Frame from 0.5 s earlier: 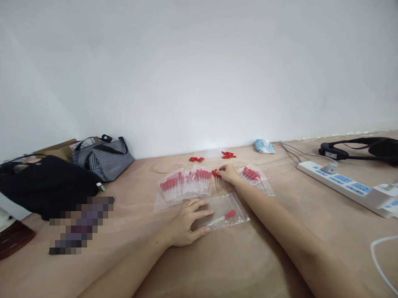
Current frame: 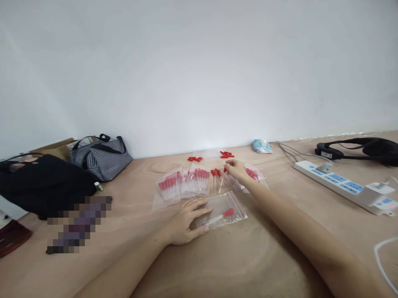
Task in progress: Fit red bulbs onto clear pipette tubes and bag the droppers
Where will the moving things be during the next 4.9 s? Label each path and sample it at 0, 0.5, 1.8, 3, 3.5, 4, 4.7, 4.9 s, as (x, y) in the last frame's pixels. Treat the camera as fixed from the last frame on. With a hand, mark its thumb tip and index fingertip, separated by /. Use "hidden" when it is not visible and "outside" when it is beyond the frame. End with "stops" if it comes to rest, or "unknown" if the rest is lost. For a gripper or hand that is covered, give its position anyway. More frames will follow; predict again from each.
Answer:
clear dropper with red bulb: (223, 176) (248, 188) (222, 207) (221, 212) stops
clear dropper with red bulb: (220, 178) (220, 178) (220, 178) hidden (250, 186) (244, 191) (217, 209) (218, 209)
right hand: (226, 167)/(224, 165) (253, 176)/(253, 175) (231, 204)/(232, 203) unknown

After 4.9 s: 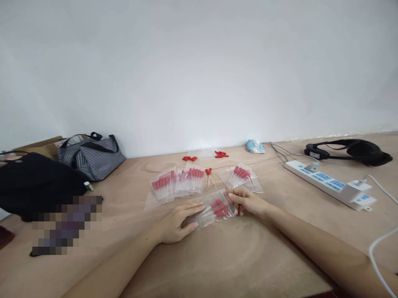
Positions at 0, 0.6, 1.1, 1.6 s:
clear dropper with red bulb: (208, 178) (208, 177) (230, 176) (236, 185)
right hand: (226, 197)/(225, 200) (209, 171)/(211, 173) (233, 164)/(233, 163) (241, 176)/(244, 176)

